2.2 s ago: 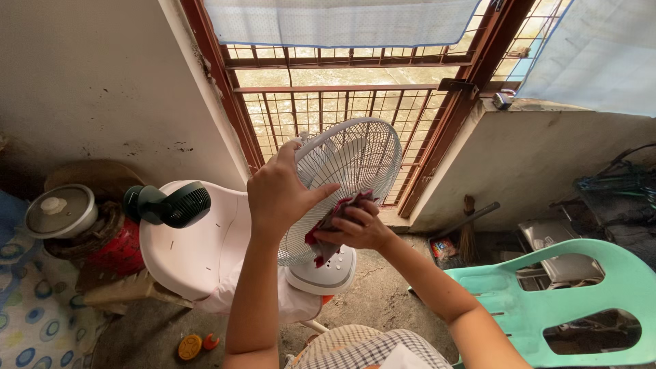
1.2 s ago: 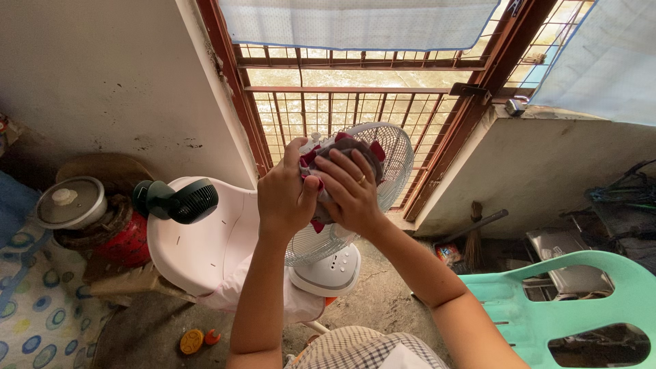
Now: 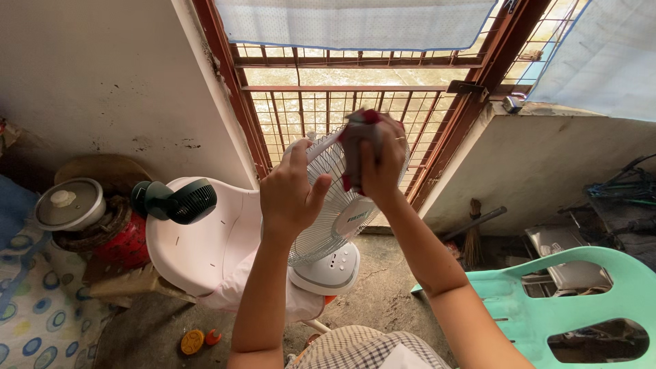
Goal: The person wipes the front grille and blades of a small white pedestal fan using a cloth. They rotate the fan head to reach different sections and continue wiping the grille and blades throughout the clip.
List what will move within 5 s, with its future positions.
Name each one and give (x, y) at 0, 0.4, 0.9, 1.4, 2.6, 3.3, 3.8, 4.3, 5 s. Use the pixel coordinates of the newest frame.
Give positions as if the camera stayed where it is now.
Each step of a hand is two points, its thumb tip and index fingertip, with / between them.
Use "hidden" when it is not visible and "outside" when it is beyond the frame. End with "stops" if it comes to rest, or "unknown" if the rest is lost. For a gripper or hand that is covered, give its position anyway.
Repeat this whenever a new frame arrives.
gray and red cloth: (359, 146) (329, 162) (377, 138) (409, 145) (379, 122) (400, 131) (409, 170) (386, 213) (409, 161)
left hand: (330, 175)/(307, 143) (333, 171)/(309, 151) (327, 175)/(306, 145) (328, 161)/(301, 144) (340, 169)/(311, 149) (337, 166)/(310, 148) (335, 163)/(309, 147) stops
right hand: (365, 139)/(365, 129) (322, 162)/(320, 145) (383, 126)/(378, 120) (418, 134)/(410, 130) (381, 111)/(372, 118) (405, 119)/(391, 124) (410, 150)/(394, 148) (395, 189)/(371, 186) (410, 162)/(405, 153)

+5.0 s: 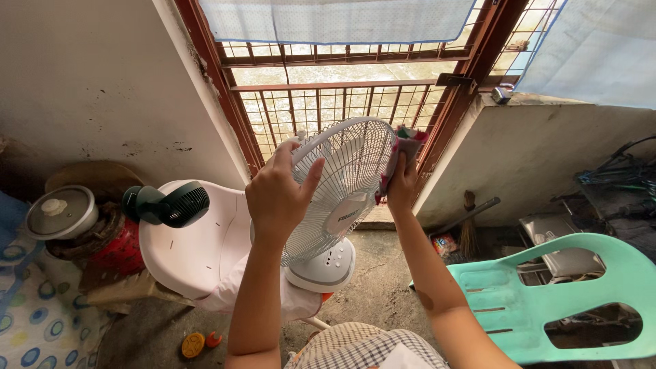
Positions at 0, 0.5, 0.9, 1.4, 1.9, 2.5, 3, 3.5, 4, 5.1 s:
gray and red cloth: (402, 156) (397, 162) (375, 172) (361, 157) (364, 158) (331, 167) (364, 125) (327, 160) (397, 134) (343, 234)
left hand: (323, 160)/(296, 145) (321, 161)/(295, 148) (323, 160)/(297, 147) (324, 161)/(296, 148) (314, 157)/(300, 147) (305, 157)/(302, 146) (306, 156)/(303, 143) (308, 162)/(305, 157) (306, 159)/(304, 148) (312, 169)/(312, 145)
right hand: (402, 157)/(397, 149) (401, 160)/(392, 155) (379, 167)/(380, 147) (367, 149)/(362, 134) (371, 146)/(367, 125) (334, 168)/(327, 148) (373, 111)/(365, 113) (323, 147)/(321, 138) (404, 122)/(392, 126) (331, 250)/(326, 250)

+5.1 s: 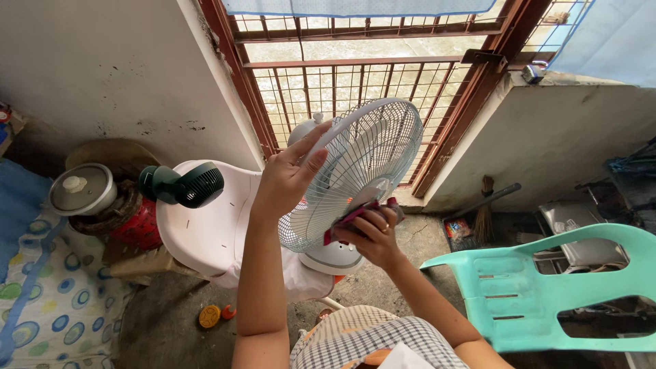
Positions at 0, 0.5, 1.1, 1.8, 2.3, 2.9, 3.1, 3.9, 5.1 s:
gray and red cloth: (357, 217) (363, 207) (356, 213) (352, 213) (377, 203) (364, 217) (381, 209) (352, 218) (357, 218)
right hand: (343, 233)/(339, 233) (356, 220)/(346, 214) (356, 216)/(350, 213) (354, 215)/(350, 210) (388, 196)/(387, 184) (365, 224)/(358, 219) (384, 208)/(379, 202) (351, 223)/(350, 218) (353, 229)/(350, 231)

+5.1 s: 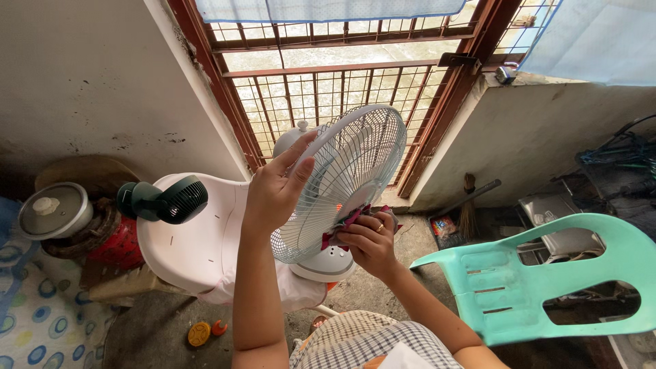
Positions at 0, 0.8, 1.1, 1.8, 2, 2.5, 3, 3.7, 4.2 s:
gray and red cloth: (348, 223) (360, 206) (360, 207) (371, 220) (363, 232) (346, 242) (359, 207) (347, 221) (363, 218)
right hand: (346, 235)/(343, 237) (351, 210)/(349, 208) (349, 218)/(345, 216) (379, 208)/(379, 195) (371, 221)/(370, 210) (349, 242)/(347, 230) (360, 206)/(365, 196) (340, 231)/(342, 225) (357, 220)/(362, 214)

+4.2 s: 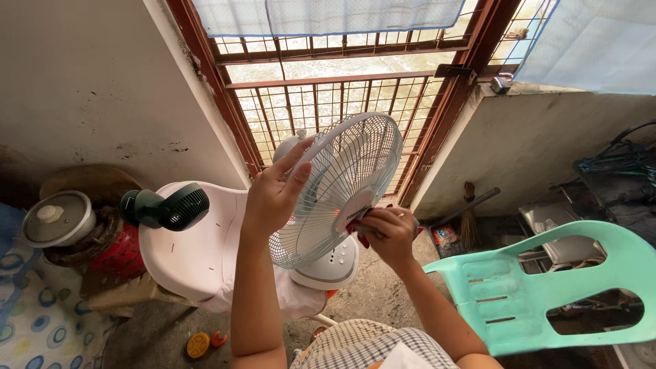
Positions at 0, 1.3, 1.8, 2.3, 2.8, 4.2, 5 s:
gray and red cloth: (364, 224) (363, 205) (362, 241) (337, 245) (362, 198) (347, 209) (352, 219)
right hand: (358, 227)/(362, 221) (363, 206)/(366, 196) (366, 226)/(370, 216) (334, 251)/(336, 239) (367, 185)/(373, 170) (348, 201)/(350, 188) (354, 208)/(356, 197)

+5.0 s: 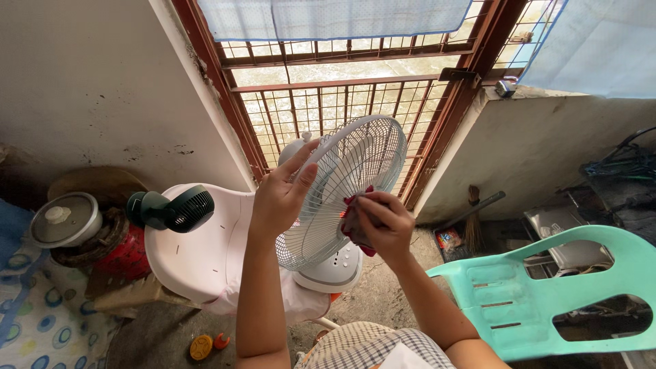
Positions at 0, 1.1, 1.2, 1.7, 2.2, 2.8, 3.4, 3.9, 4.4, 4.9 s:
gray and red cloth: (356, 220) (358, 212) (367, 200) (342, 208) (333, 219) (333, 231) (340, 226) (356, 213) (373, 194) (376, 192)
right hand: (357, 209)/(359, 199) (360, 198)/(363, 187) (370, 186)/(375, 175) (341, 208)/(344, 195) (325, 228)/(328, 217) (325, 240)/(326, 231) (338, 230)/(340, 223) (358, 203)/(362, 193) (371, 176)/(376, 166) (376, 176)/(382, 165)

